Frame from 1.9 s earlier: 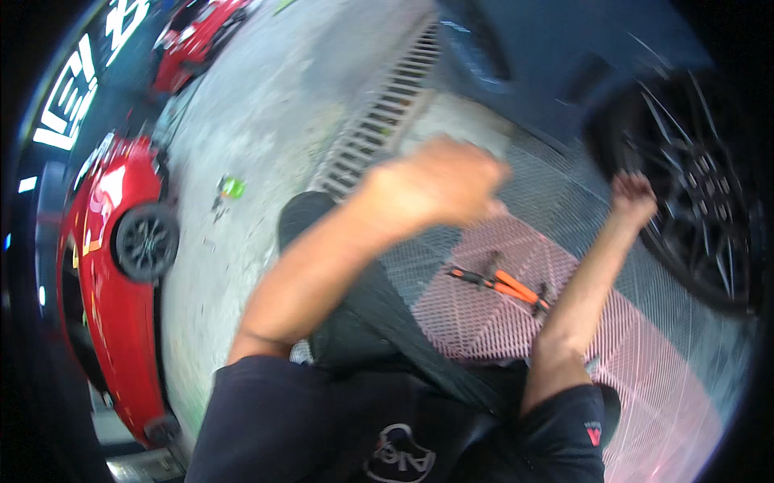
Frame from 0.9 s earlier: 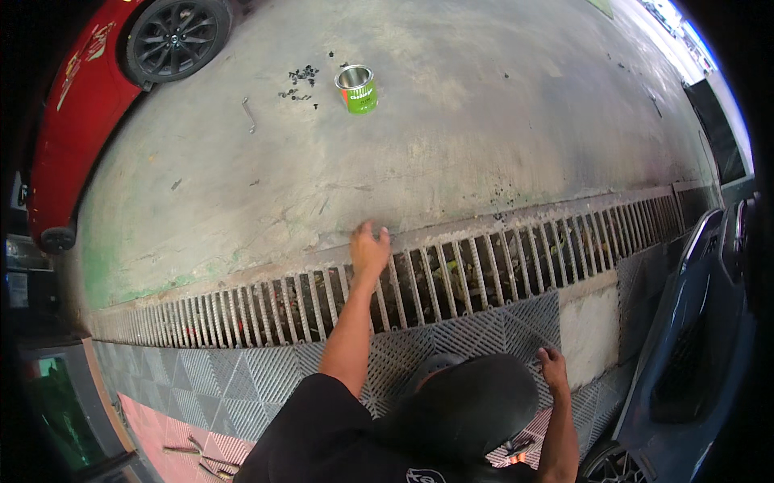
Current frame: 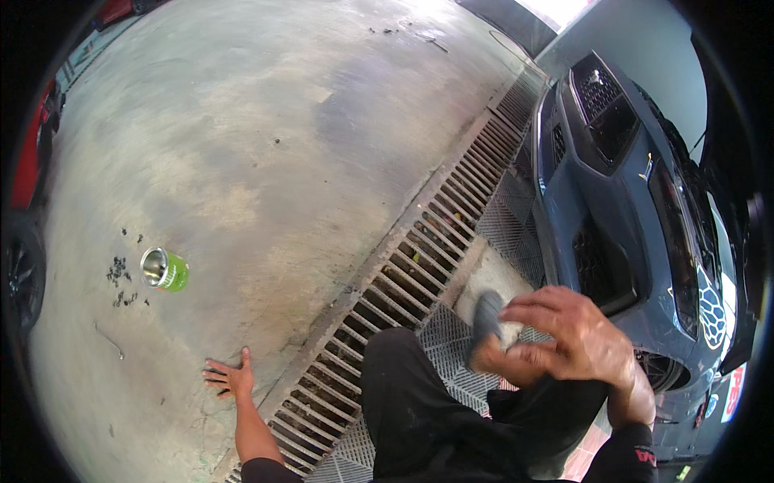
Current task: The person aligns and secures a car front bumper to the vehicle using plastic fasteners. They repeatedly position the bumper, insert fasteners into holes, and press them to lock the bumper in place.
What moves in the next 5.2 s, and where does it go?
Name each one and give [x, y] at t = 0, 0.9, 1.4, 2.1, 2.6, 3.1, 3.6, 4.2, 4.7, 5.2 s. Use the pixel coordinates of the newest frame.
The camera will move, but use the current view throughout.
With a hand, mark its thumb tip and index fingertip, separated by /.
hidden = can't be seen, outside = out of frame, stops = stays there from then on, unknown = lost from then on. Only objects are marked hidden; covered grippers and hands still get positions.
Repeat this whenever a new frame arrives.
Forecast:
bunch of plastic fasteners: hidden hidden hidden hidden [391, 28] [394, 32] [401, 18] [406, 32] [401, 29] [393, 22]
left hand: [246, 351]/[206, 362] [334, 278]/[308, 292] [356, 154]/[327, 181] [413, 0]/[403, 10] [412, 4]/[402, 11] [413, 6]/[405, 12] [393, 11]/[389, 20] stops
right hand: [514, 354]/[508, 316] [408, 227]/[404, 228] [515, 139]/[513, 150] [462, 40]/[463, 49] [411, 31]/[411, 36] [392, 38]/[392, 40] [403, 26]/[400, 29] [402, 37]/[405, 41] [397, 34]/[398, 37] [388, 27]/[388, 31]

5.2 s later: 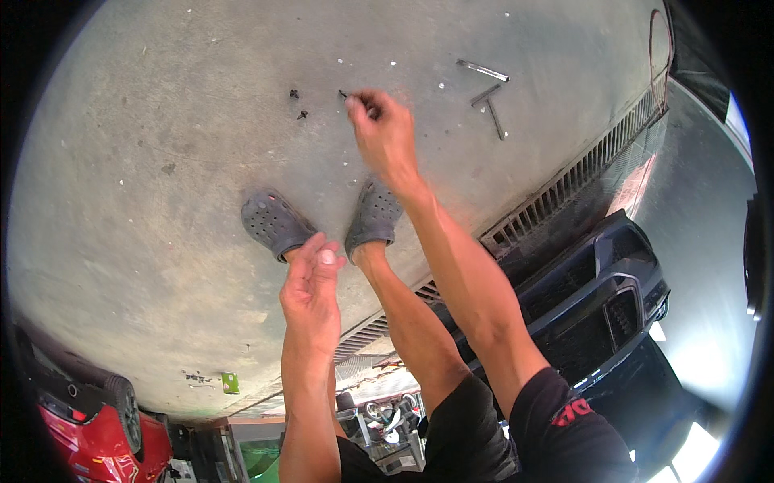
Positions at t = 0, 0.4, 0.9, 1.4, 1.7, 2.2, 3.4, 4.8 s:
bunch of plastic fasteners: [374, 112] hidden hidden hidden hidden [361, 235] [360, 204] hidden
black plastic push fastener: [348, 133] [339, 184] [331, 246] [327, 244] [350, 244] [333, 226] [318, 249] hidden
black plastic push fastener: [374, 93] [374, 93] [374, 93] [384, 141] [372, 204] [350, 207] [339, 171] hidden
left hand: [333, 250]/[324, 235] [368, 258]/[364, 241] [335, 250]/[331, 237] [318, 260]/[321, 240] [335, 267]/[335, 241] [313, 259]/[315, 233] [309, 269]/[301, 253] [315, 256]/[315, 246]
right hand: [356, 106]/[359, 100] [382, 257]/[375, 246] [390, 102]/[398, 97] [394, 137]/[380, 141] [385, 193]/[367, 202] [367, 191]/[354, 216] [352, 167]/[336, 168] [338, 102]/[357, 94]

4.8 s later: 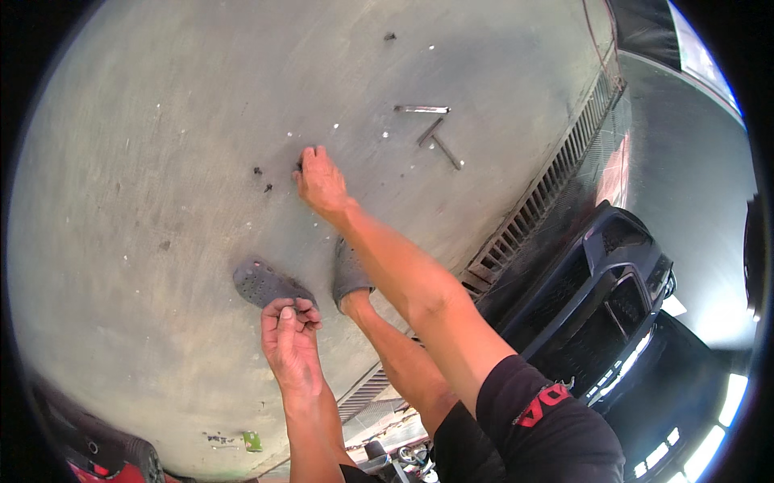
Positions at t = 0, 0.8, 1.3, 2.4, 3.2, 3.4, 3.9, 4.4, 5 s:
bunch of plastic fasteners: hidden hidden hidden [363, 339] [352, 326] [353, 318] hidden hidden hidden
black plastic push fastener: [389, 36] [389, 36] [407, 37] hidden hidden hidden hidden hidden hidden
left hand: [286, 311]/[286, 303] [316, 261]/[315, 259] [330, 189]/[319, 192] [349, 342]/[352, 341] [341, 323]/[344, 324] [318, 321]/[323, 325] [307, 316]/[315, 324] [293, 324]/[302, 328] [365, 382]/[360, 377]
right hand: [291, 173]/[307, 161] [411, 29]/[416, 27] [393, 34]/[410, 33] [359, 316]/[355, 325] [350, 304]/[340, 309] [351, 295]/[340, 301] [289, 209]/[297, 203] [274, 179]/[285, 185] [402, 354]/[387, 347]

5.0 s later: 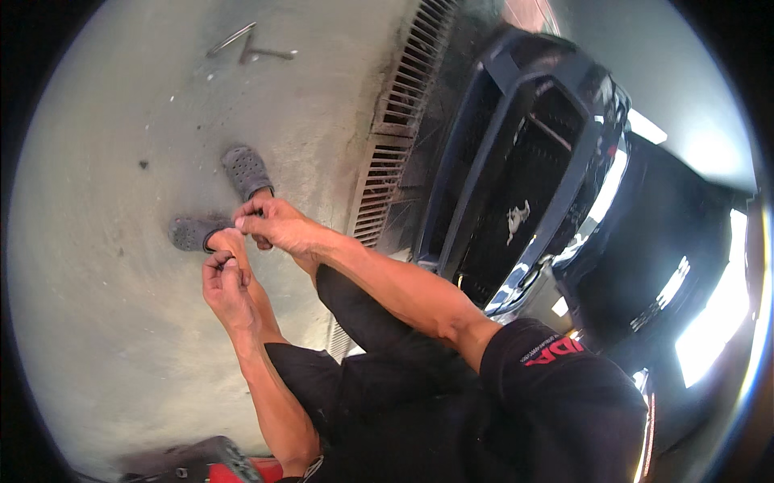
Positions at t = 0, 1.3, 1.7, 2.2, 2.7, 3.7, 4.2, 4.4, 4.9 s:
black plastic push fastener: hidden [512, 458] [475, 459] [458, 446] [434, 431] [473, 376] [481, 319] [479, 297] hidden
left hand: [229, 257]/[228, 256] [499, 458]/[504, 453] [469, 454]/[470, 451] [452, 441]/[455, 438] [433, 433]/[431, 429] [466, 378]/[470, 376] [452, 317]/[449, 313] [434, 291]/[431, 288] [414, 263]/[411, 261]
right hand: [237, 223]/[235, 224] [509, 446]/[505, 448] [471, 452]/[470, 450] [454, 443]/[452, 441] [432, 432]/[429, 429] [471, 379]/[468, 375] [478, 319]/[475, 315] [477, 297]/[473, 292] [472, 278]/[470, 274]

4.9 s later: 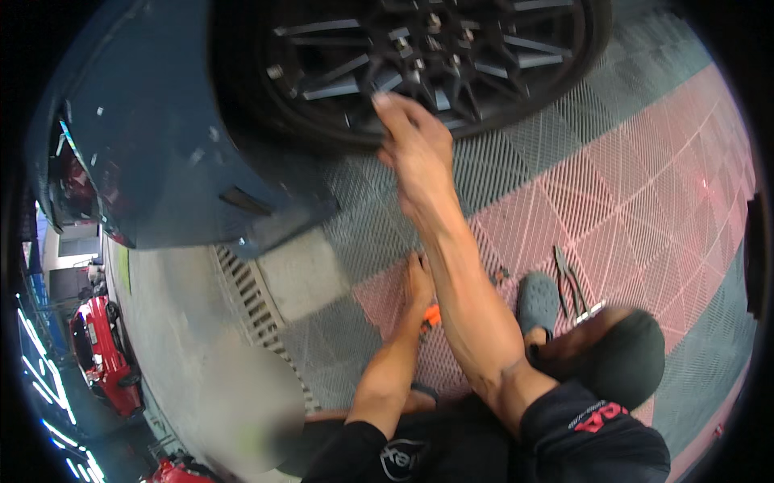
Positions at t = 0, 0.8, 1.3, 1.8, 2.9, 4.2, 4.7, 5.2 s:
black plastic push fastener: hidden hidden [321, 78] [244, 73] [186, 76] [209, 86] [216, 80] [219, 68]
bunch of plastic fasteners: hidden hidden hidden [303, 91] hidden hidden [269, 93] [274, 83]
left hand: [420, 252]/[416, 250] [385, 277]/[375, 273] [248, 184]/[166, 218] [213, 125]/[71, 159] [199, 138]/[70, 137] [192, 137]/[71, 154] [150, 127]/[47, 191] [184, 159]/[139, 149]
right hand: [366, 92]/[364, 98] [437, 73]/[435, 81] [333, 78]/[324, 88] [265, 79]/[258, 87] [201, 84]/[195, 76] [222, 98]/[214, 82] [229, 93]/[222, 76] [235, 80]/[227, 65]

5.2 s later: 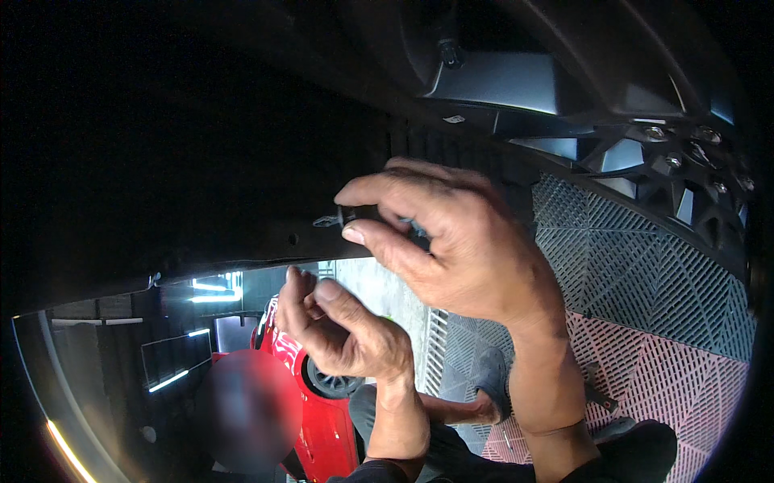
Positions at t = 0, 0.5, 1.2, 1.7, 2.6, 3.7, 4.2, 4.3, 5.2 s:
black plastic push fastener: [336, 217] [322, 223] [304, 231] [304, 240] [305, 220] [388, 161] [379, 175] [380, 175] [334, 213]
bunch of plastic fasteners: [414, 228] [392, 221] [364, 212] [358, 214] [348, 219] [476, 160] [464, 172] [466, 172] [395, 196]
left hand: [323, 289]/[284, 278] [386, 275]/[308, 266] [377, 295]/[339, 278] [387, 301]/[357, 284] [379, 302]/[349, 285] [433, 237]/[340, 254] [426, 214]/[297, 258] [426, 210]/[300, 255] [391, 266]/[312, 253]
right hand: [356, 238]/[350, 202] [339, 264]/[315, 231] [321, 238]/[320, 220] [323, 255]/[317, 234] [313, 241]/[312, 217] [401, 196]/[407, 155] [397, 205]/[399, 166] [396, 206]/[399, 165] [349, 229]/[344, 206]

